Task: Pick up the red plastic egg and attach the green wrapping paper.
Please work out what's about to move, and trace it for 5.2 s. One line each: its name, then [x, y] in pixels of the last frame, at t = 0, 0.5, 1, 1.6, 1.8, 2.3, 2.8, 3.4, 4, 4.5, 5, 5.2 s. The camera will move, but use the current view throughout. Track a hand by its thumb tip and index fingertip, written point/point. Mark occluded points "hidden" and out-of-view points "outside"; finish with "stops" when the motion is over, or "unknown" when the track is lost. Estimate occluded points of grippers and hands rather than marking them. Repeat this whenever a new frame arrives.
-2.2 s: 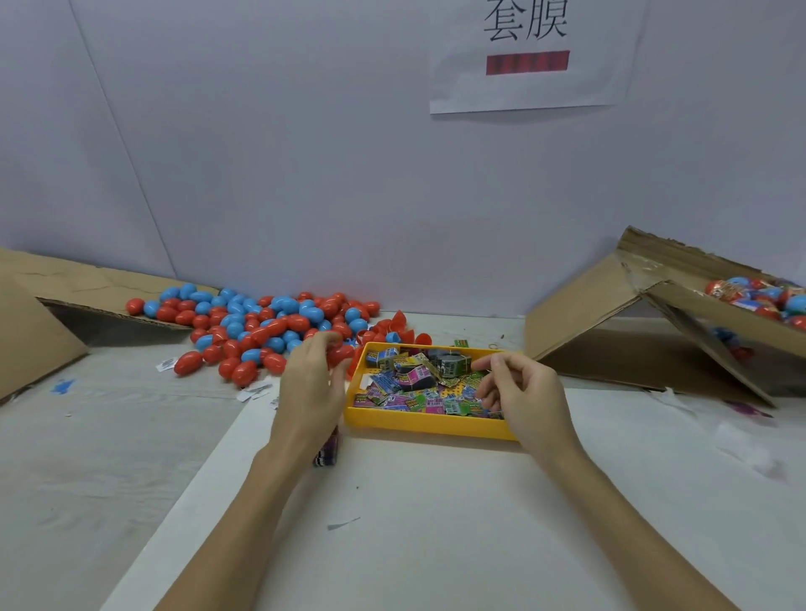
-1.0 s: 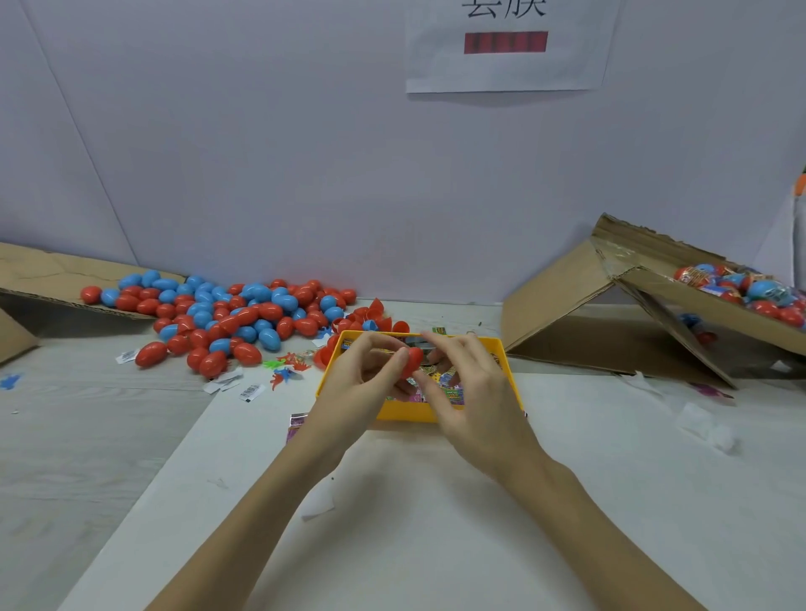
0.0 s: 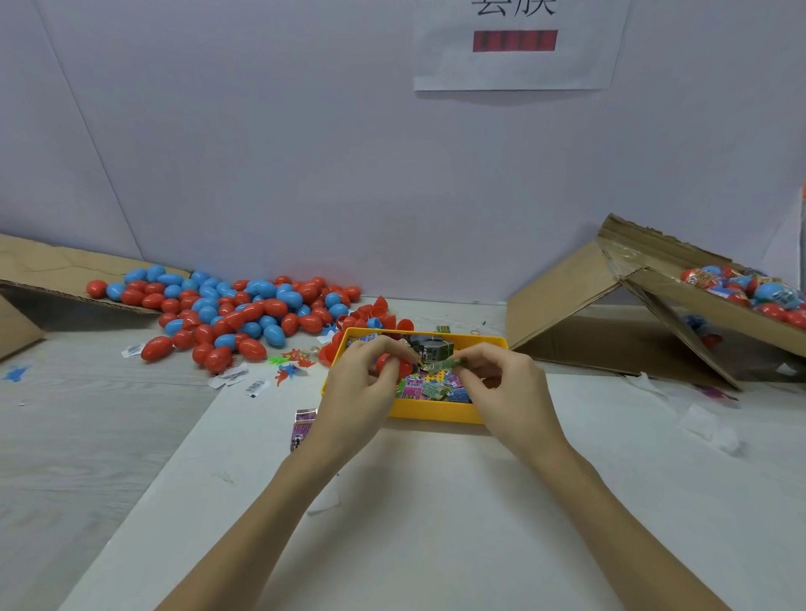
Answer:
red plastic egg: [392, 365] [396, 374] [413, 379] [424, 362] [422, 360] [421, 358] [423, 358] [425, 363] [428, 365] [430, 357] [432, 351] [433, 351]
green wrapping sleeve: [441, 365] [432, 369] [432, 354] [456, 358] [446, 365] [445, 363] [440, 361] [440, 350] [442, 350] [446, 346] [447, 360] [443, 365]
left hand: [391, 353]/[417, 358] [424, 362]/[426, 366] [425, 355]/[430, 357] [418, 356]/[424, 343] [412, 350]/[422, 344] [412, 350]/[421, 342] [426, 358]/[427, 335] [427, 372]/[421, 332] [428, 374]/[429, 331] [437, 369]/[434, 337] [438, 371]/[430, 325] [432, 365]/[438, 320]
right hand: [457, 367]/[452, 360] [443, 365]/[438, 362] [439, 355]/[436, 351] [466, 354]/[462, 355] [455, 358]/[454, 356] [457, 353]/[448, 366] [453, 354]/[446, 361] [443, 354]/[448, 347] [442, 354]/[445, 352] [447, 341]/[437, 346] [448, 340]/[436, 346] [446, 344]/[426, 348]

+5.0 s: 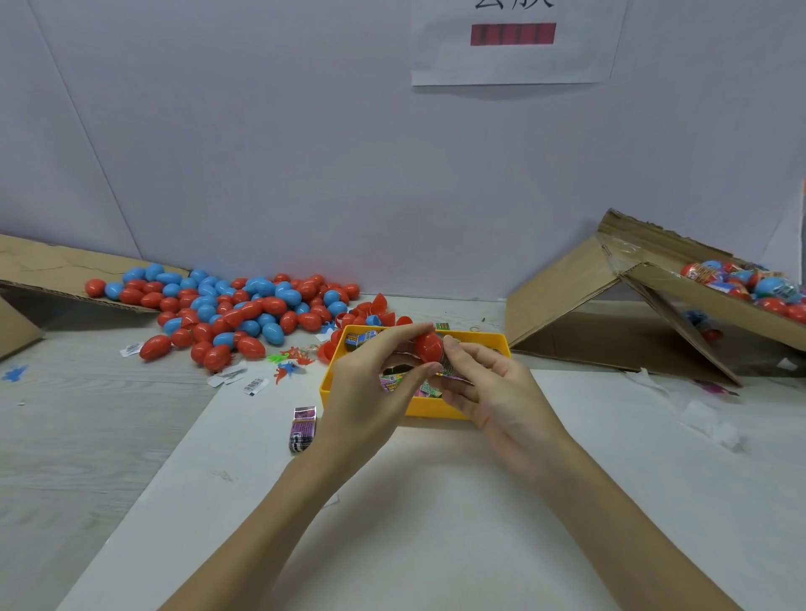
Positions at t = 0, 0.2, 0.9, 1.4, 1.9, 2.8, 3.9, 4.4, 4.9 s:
left hand: [436, 368]/[428, 322] [430, 362]/[435, 317] [425, 354]/[438, 323] [426, 354]/[438, 328] [429, 350]/[439, 329] [419, 343]/[431, 329] [430, 349]/[428, 329] [415, 349]/[421, 331] [424, 357]/[424, 327]
right hand: [446, 337]/[434, 343] [443, 340]/[424, 345] [436, 338]/[415, 352] [436, 342]/[415, 357] [436, 338]/[411, 352] [435, 347]/[418, 346] [438, 349]/[442, 338] [431, 356]/[434, 343] [446, 346]/[442, 334]

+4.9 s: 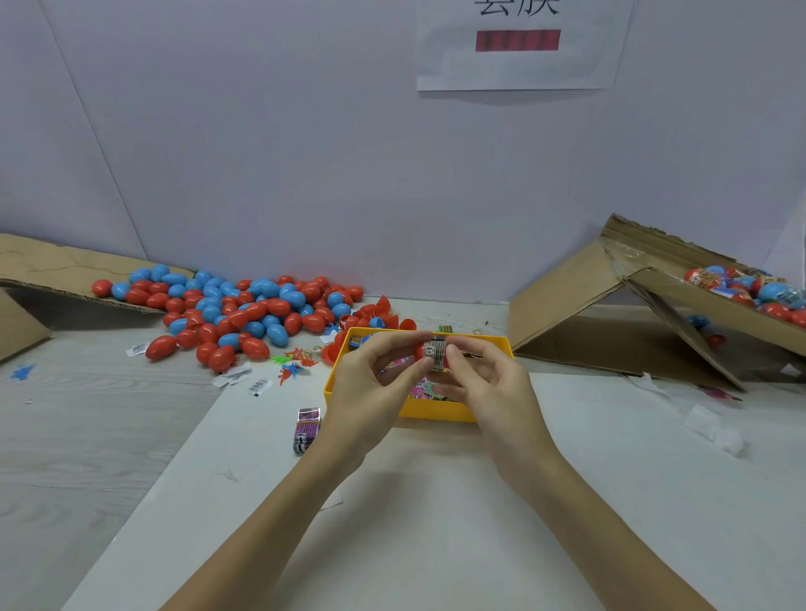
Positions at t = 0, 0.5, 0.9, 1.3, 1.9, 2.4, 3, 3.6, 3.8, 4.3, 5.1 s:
red plastic egg: [429, 354] [431, 354] [484, 313] hidden hidden hidden hidden hidden hidden hidden hidden
green wrapping sleeve: [435, 354] [438, 355] [484, 318] hidden hidden hidden hidden hidden hidden hidden hidden
red plastic egg: [256, 349] [256, 349] [256, 349] [256, 349] [254, 347] [317, 326] [417, 357] [424, 361] [423, 359] [428, 367] [390, 347]
left hand: [428, 359]/[428, 330] [428, 363]/[426, 333] [414, 346]/[421, 332] [404, 351]/[414, 351] [280, 352]/[278, 343] [340, 342]/[335, 322] [422, 358]/[416, 327] [414, 349]/[425, 343] [423, 357]/[424, 339] [433, 376]/[432, 347] [401, 342]/[400, 331]
right hand: [450, 349]/[446, 337] [447, 351]/[435, 345] [495, 308]/[469, 317] [531, 310]/[493, 313] [482, 341]/[453, 354] [480, 342]/[451, 356] [420, 378]/[428, 325] [427, 370]/[432, 351] [438, 360]/[437, 354] [444, 362]/[436, 353] [453, 376]/[438, 365]

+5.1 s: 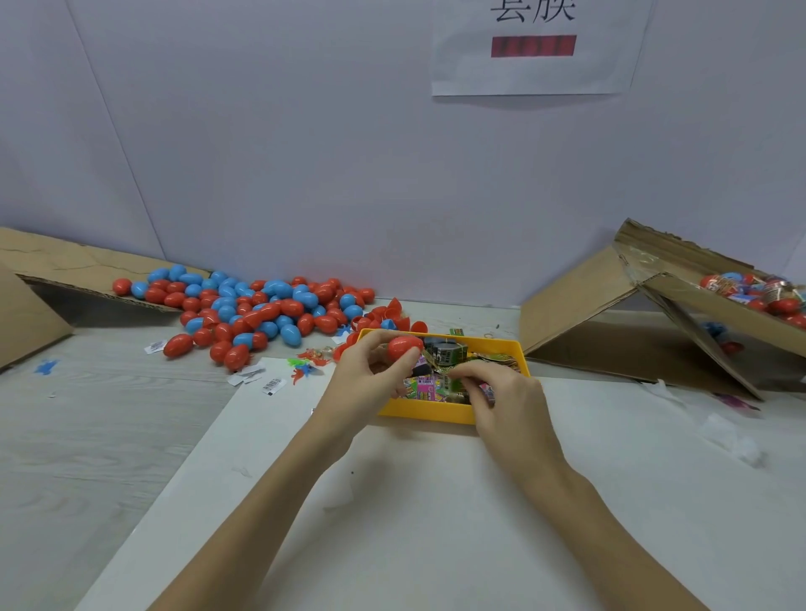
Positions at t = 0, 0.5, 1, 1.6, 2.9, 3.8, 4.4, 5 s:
red plastic egg: [404, 349] [403, 363] [413, 373] [434, 365] [435, 359] [442, 352] [447, 352] [450, 351]
green wrapping sleeve: [452, 379] [447, 372] [445, 395] [455, 367] [450, 350] [460, 351] [463, 354] [459, 361]
left hand: [414, 344]/[413, 333] [428, 357]/[435, 351] [437, 382]/[439, 376] [443, 369]/[437, 351] [440, 360]/[436, 349] [454, 374]/[446, 321] [452, 370]/[448, 326] [449, 363]/[457, 328]
right hand: [465, 379]/[450, 367] [466, 370]/[457, 361] [441, 388]/[440, 384] [466, 360]/[459, 366] [460, 361]/[460, 345] [462, 353]/[457, 345] [461, 354]/[452, 345] [460, 348]/[440, 346]

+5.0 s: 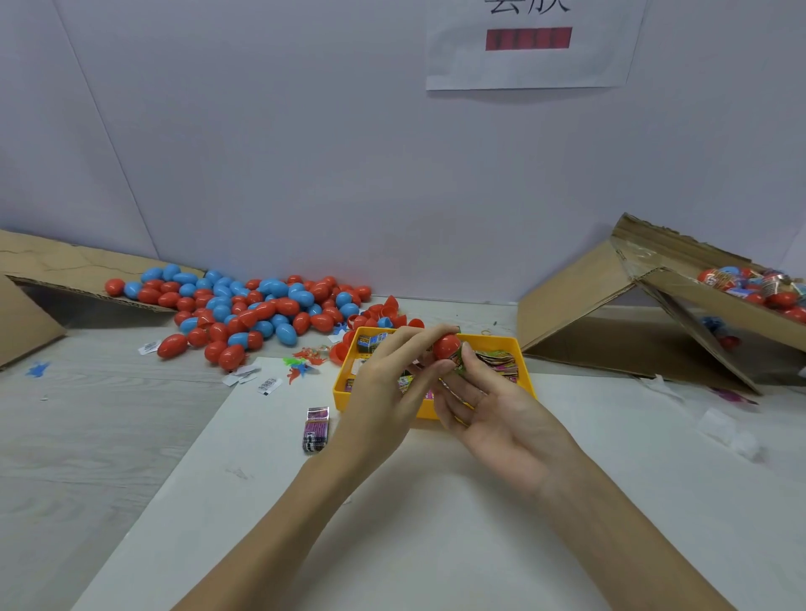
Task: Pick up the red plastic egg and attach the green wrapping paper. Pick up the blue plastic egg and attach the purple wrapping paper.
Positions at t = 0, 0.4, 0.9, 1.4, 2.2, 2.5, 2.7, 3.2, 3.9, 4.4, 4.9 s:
red plastic egg: [446, 349] [442, 352] [447, 364] [443, 362] [439, 369] [438, 369] [440, 366] [442, 365] [623, 243] hidden hidden
green wrapping sleeve: [456, 359] [445, 362] [447, 364] [453, 354] [452, 369] [450, 368] [452, 364] [453, 362] [616, 240] hidden hidden
blue plastic egg: [286, 334] [286, 334] [286, 334] [286, 334] [286, 334] [286, 334] [286, 334] [286, 334] [286, 334] [286, 334] [274, 322]
left hand: [445, 361]/[453, 325] [431, 349]/[453, 334] [434, 350]/[452, 348] [446, 374]/[449, 336] [449, 387]/[443, 360] [447, 387]/[443, 358] [444, 383]/[445, 345] [445, 383]/[442, 351] [443, 376]/[430, 342] [391, 350]/[389, 350] [301, 331]/[297, 337]
right hand: [457, 346]/[437, 344] [447, 348]/[415, 353] [448, 345]/[418, 352] [443, 355]/[431, 355] [432, 375]/[449, 353] [427, 374]/[444, 353] [433, 370]/[446, 340] [435, 366]/[450, 349] [621, 244]/[595, 240] [475, 351]/[458, 346] [456, 370]/[444, 362]

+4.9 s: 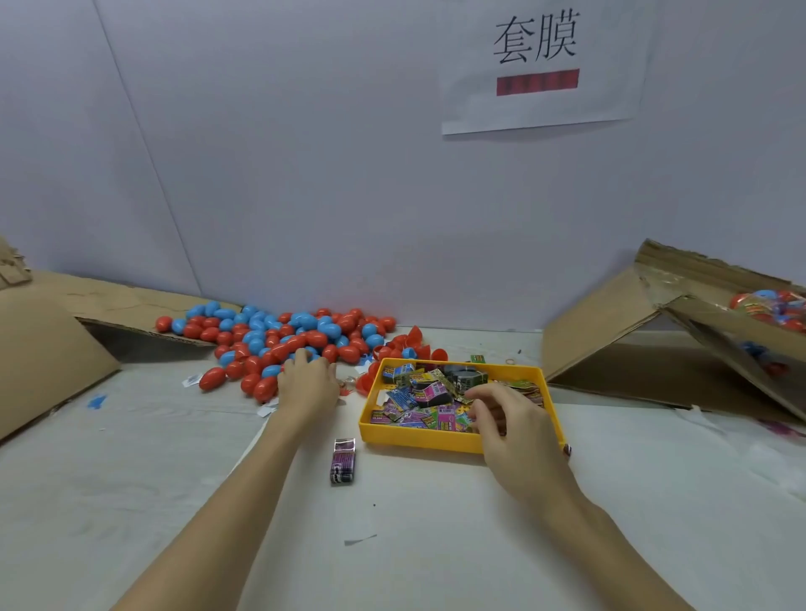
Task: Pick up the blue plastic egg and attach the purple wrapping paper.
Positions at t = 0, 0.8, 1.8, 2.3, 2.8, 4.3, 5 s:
blue plastic egg: [304, 355] [454, 411] [450, 394] [434, 383] [421, 384] [447, 391] [452, 393]
purple wrapping sleeve: hidden hidden hidden [455, 414] [466, 401] [485, 386] [470, 389]
left hand: [329, 363]/[325, 369] [469, 427]/[458, 391] [453, 401]/[454, 374] [438, 387]/[437, 366] [422, 376]/[429, 371] [454, 398]/[447, 361] [457, 398]/[454, 369]
right hand: [478, 402]/[465, 394] [469, 398]/[462, 384] [472, 385]/[466, 380] [459, 410]/[452, 418] [466, 403]/[477, 398] [492, 380]/[485, 381] [475, 393]/[473, 381]

